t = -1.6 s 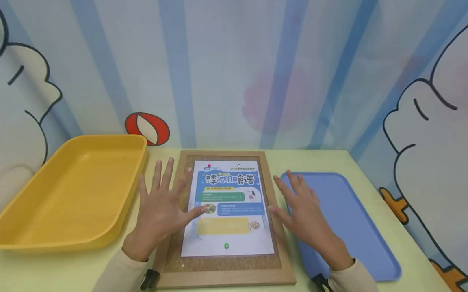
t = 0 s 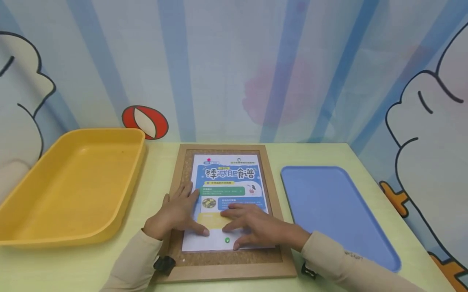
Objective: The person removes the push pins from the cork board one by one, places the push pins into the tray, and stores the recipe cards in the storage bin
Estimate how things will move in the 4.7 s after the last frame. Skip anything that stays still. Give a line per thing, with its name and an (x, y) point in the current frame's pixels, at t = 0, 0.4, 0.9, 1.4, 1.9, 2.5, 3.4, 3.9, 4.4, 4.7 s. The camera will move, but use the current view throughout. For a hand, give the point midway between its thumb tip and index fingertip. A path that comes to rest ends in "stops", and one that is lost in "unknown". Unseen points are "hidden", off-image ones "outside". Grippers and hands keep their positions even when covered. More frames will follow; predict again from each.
green push pin: (227, 240) (227, 240) (227, 240) (227, 240) (227, 240) (228, 240) (227, 240) (230, 233) (258, 211) (282, 202)
left hand: (206, 205) (205, 210) (210, 213) (210, 213) unknown
right hand: (227, 232) (226, 232) (225, 231) (226, 232) (225, 235) (226, 235) (225, 234) (230, 229) (254, 209) (276, 200)

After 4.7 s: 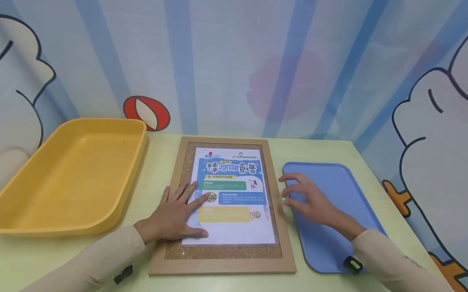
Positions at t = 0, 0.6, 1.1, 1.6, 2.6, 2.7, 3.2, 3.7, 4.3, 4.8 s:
green push pin: (283, 199) (322, 202) (333, 211) (332, 214) (333, 214) (332, 215) (332, 215) hidden hidden hidden
right hand: (278, 197) (314, 200) (324, 207) (324, 210) (326, 206) (325, 201) (302, 174) (276, 161) (257, 158) (249, 156)

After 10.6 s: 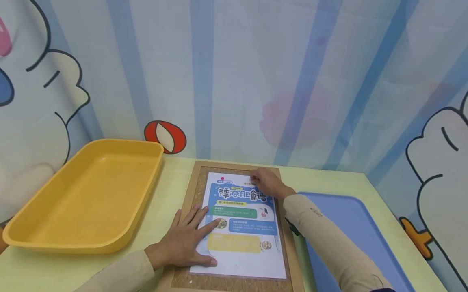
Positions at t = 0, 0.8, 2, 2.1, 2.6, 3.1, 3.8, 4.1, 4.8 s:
silver push pin: (253, 181) (259, 179) (275, 179) (279, 181) (301, 185) (332, 206) (362, 243) (361, 245) (356, 252)
right hand: (250, 179) (255, 178) (271, 177) (274, 177) (295, 182) (323, 202) (351, 237) (351, 241) (347, 247)

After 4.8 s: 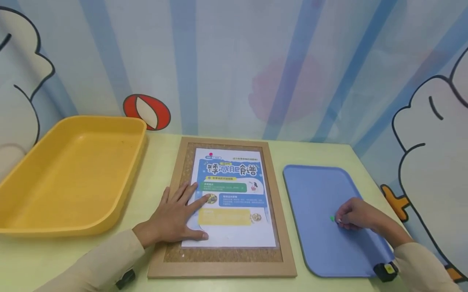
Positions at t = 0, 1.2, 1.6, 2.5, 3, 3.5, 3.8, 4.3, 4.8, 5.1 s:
right hand: (331, 217) (329, 215) (329, 215) (299, 173) (254, 153) (231, 151) (223, 152) (214, 152) (211, 154) (210, 154)

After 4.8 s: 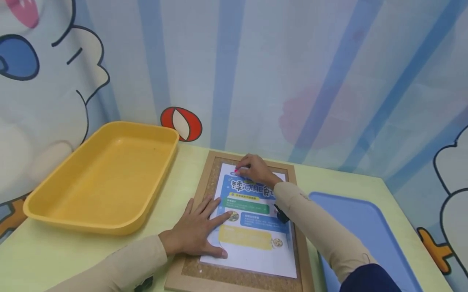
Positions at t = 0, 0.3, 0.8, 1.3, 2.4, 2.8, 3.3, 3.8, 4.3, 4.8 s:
pink push pin: (236, 171) (236, 171) (236, 171) (236, 171) (234, 171) (243, 169) (269, 172) (297, 180) (328, 200) (349, 217)
right hand: (235, 169) (234, 169) (233, 169) (233, 169) (231, 170) (239, 166) (264, 171) (290, 177) (319, 195) (338, 211)

